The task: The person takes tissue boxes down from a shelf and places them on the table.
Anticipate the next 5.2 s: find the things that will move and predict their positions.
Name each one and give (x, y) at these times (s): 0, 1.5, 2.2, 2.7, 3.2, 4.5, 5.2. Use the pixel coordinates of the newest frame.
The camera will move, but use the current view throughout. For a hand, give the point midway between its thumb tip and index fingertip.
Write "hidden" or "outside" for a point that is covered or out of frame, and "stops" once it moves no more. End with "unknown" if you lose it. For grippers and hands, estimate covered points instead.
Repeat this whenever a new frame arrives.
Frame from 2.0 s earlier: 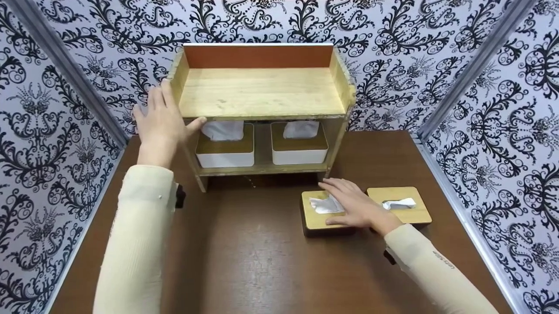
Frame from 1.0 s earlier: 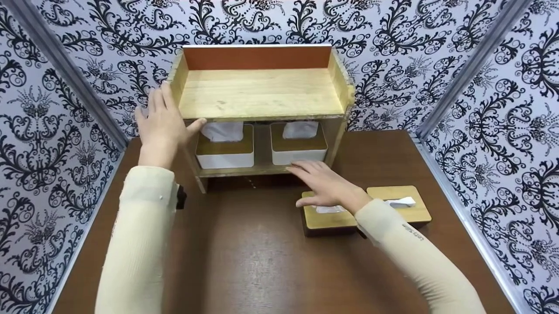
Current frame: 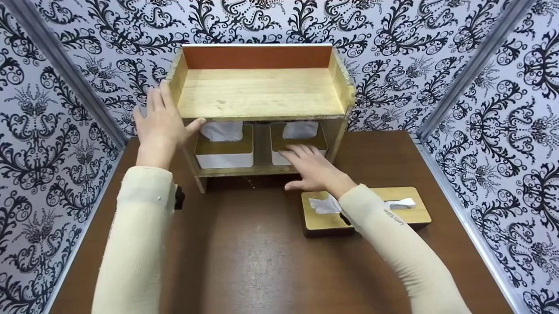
white tissue box with wooden lid: (298, 144) (298, 144) (296, 143) (296, 144) (296, 145) (300, 154) (297, 166)
right hand: (283, 172) (270, 143) (271, 145) (272, 145) (272, 146) (272, 157) (266, 171)

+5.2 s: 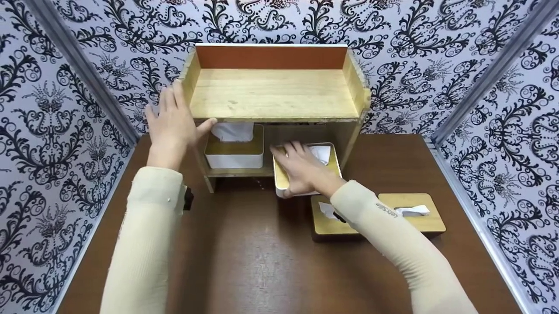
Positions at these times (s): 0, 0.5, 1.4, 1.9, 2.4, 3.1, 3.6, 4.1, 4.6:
white tissue box with wooden lid: (307, 169) (299, 180) (277, 205) (272, 216) (274, 219) stops
right hand: (276, 174) (268, 184) (247, 210) (244, 220) (247, 222) (247, 225) (247, 227) (272, 210) (327, 191)

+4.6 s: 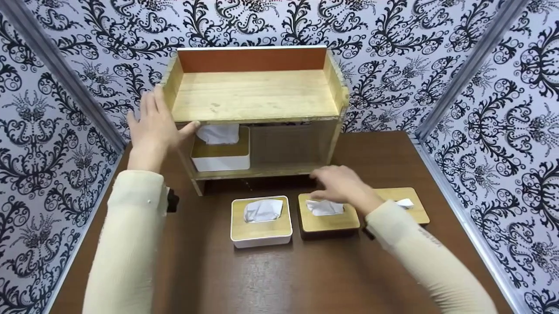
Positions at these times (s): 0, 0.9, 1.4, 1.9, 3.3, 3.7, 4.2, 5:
left hand: (181, 104) (181, 171) (219, 186) (242, 178) (259, 151) (254, 152) (247, 150) (246, 148)
right hand: (312, 189) (355, 113) (334, 97) (331, 95) unknown

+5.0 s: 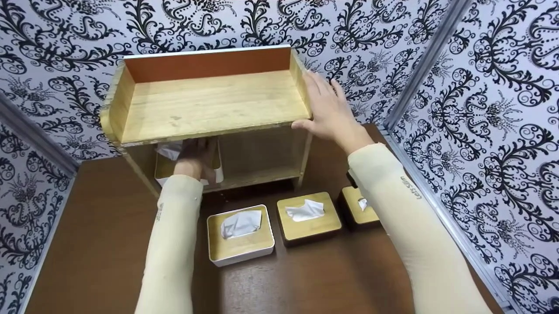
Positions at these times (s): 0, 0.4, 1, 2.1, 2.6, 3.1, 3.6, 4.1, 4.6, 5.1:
white tissue box with wooden lid: (188, 163) (189, 165) (193, 170) (183, 195) (178, 207) (167, 227) (154, 244) (155, 253) stops
left hand: (216, 160) (217, 163) (223, 170) (218, 191) (215, 202) (203, 220) (190, 235) (190, 245) stops

